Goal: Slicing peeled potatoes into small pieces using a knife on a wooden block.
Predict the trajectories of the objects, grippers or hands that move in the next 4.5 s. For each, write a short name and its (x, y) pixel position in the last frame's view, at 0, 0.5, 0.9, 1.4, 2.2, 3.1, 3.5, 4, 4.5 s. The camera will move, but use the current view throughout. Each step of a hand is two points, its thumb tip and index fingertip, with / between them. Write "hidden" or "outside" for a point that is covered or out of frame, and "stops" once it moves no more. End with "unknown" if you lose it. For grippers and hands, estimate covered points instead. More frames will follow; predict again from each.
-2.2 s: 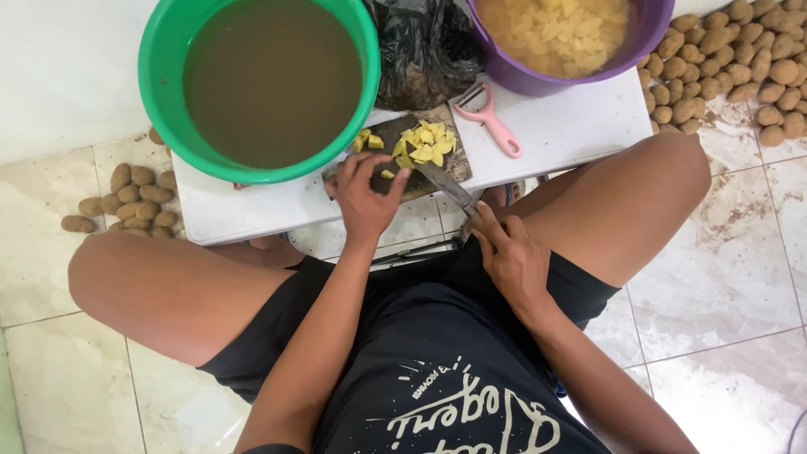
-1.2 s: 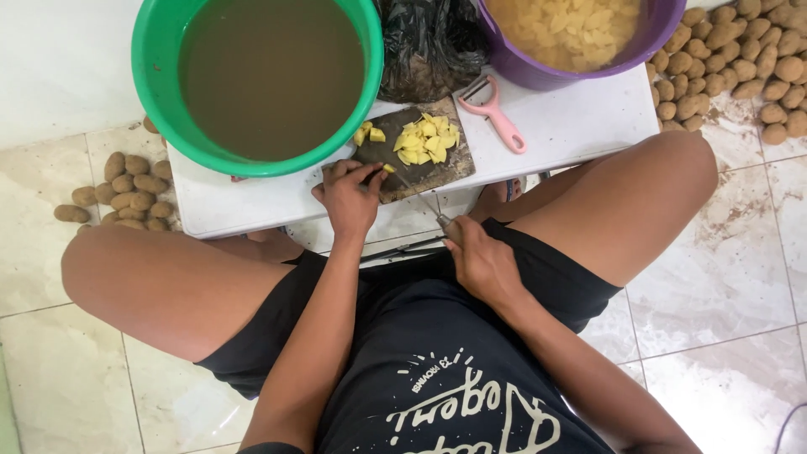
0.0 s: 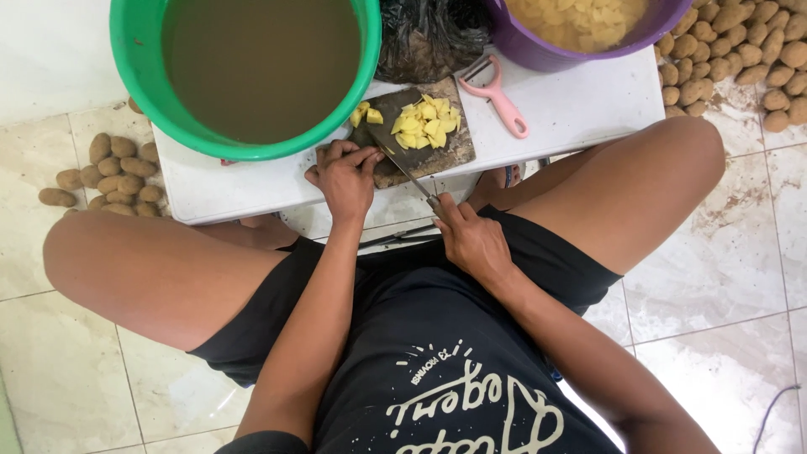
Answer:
right hand: (439, 221)/(440, 192) (449, 226)/(451, 196) (443, 224)/(447, 194) (443, 225)/(446, 195) (441, 228)/(443, 198) (446, 235)/(451, 205) (443, 233)/(445, 202) (442, 228)/(444, 198) (448, 235)/(453, 204)

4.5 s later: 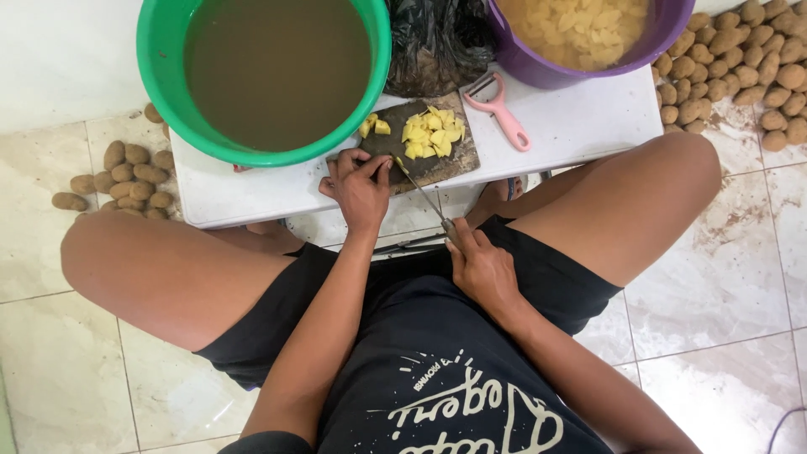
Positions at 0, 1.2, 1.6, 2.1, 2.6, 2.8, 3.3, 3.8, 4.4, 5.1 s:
kitchen knife: (431, 203) (486, 198) (453, 202) (453, 201) (451, 200) (458, 209) (433, 184) (413, 191) (416, 199) (422, 199)
peeled potato chunk: (383, 127) (383, 127) (383, 127) (386, 132) (385, 147) (388, 149) (373, 163) (382, 159) stops
left hand: (390, 160)/(387, 160) (398, 144)/(401, 130) (381, 154)/(383, 134) (392, 159)/(388, 142) (384, 166)/(383, 142) (399, 164)/(386, 144) (379, 172)/(378, 154) (387, 164)/(381, 152) stops
right hand: (451, 245)/(456, 216) (512, 237)/(514, 212) (479, 240)/(479, 213) (478, 237)/(479, 210) (473, 234)/(475, 208) (473, 236)/(476, 208) (454, 228)/(462, 211) (427, 229)/(436, 216) (430, 234)/(442, 219) (441, 240)/(457, 230)

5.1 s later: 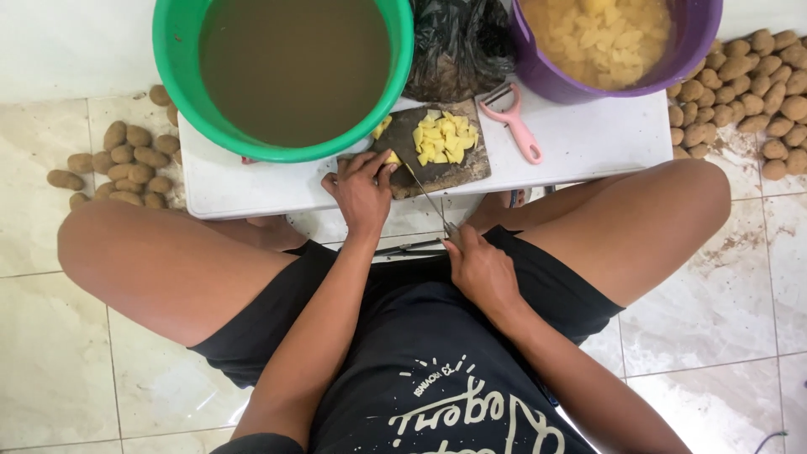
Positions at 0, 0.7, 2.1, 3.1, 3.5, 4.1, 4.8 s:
kitchen knife: (431, 202) (435, 207) (438, 206) (449, 211) (449, 205) (446, 205) (427, 200)
right hand: (448, 244)/(464, 235) (446, 238)/(456, 218) (452, 243)/(462, 234) (468, 255)/(477, 231) (462, 245)/(470, 219) (456, 242)/(464, 215) (439, 242)/(445, 216)

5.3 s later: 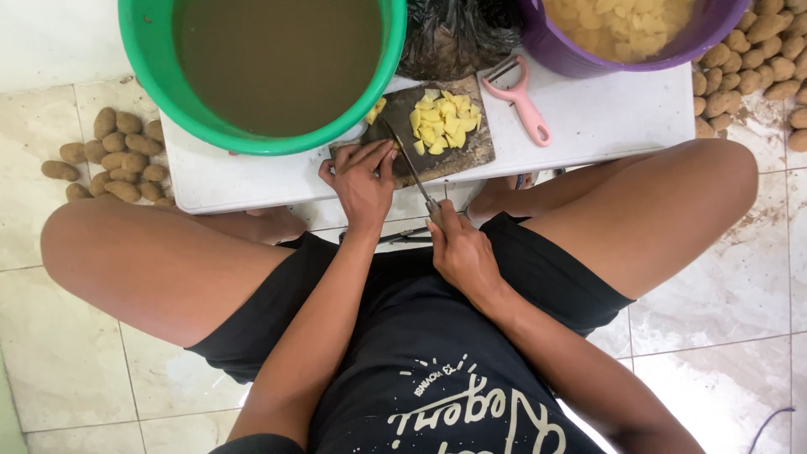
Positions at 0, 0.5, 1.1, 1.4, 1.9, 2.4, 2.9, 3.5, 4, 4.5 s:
kitchen knife: (419, 183) (435, 186) (466, 179) (485, 174) (430, 186) (426, 188) (426, 192) (457, 181) (472, 190) (426, 192)
left hand: (393, 146)/(393, 142) (392, 151)/(393, 142) (414, 152)/(424, 130) (397, 154)/(392, 125) (395, 156)/(395, 146) (394, 151)/(395, 141) (394, 151)/(393, 142) (420, 166)/(431, 156) (407, 154)/(405, 129) (395, 150)/(394, 143)
right hand: (430, 224)/(440, 199) (451, 226)/(458, 197) (492, 222)/(490, 198) (502, 229)/(510, 197) (449, 234)/(457, 198) (446, 234)/(451, 201) (441, 238)/(444, 206) (490, 227)/(474, 201) (500, 247)/(493, 215) (440, 238)/(444, 202)

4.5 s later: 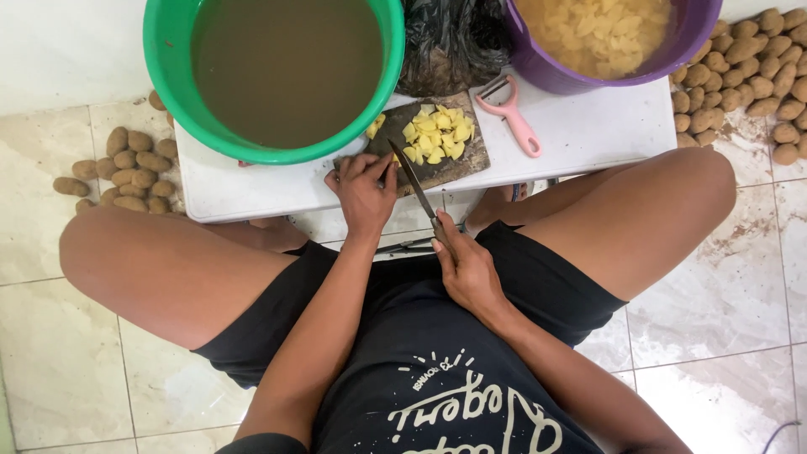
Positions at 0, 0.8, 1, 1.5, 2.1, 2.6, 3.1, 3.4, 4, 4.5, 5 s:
kitchen knife: (424, 199) (421, 202) (416, 193) (442, 201) (425, 204) (423, 201) (424, 203) (426, 197) (426, 201) (431, 203) (433, 200)
right hand: (438, 244)/(441, 209) (437, 248)/(434, 215) (430, 237)/(426, 205) (460, 251)/(459, 216) (446, 249)/(441, 216) (445, 250)/(439, 216) (449, 248)/(439, 214) (448, 242)/(441, 210) (448, 244)/(444, 212) (450, 245)/(444, 216) (455, 242)/(449, 212)

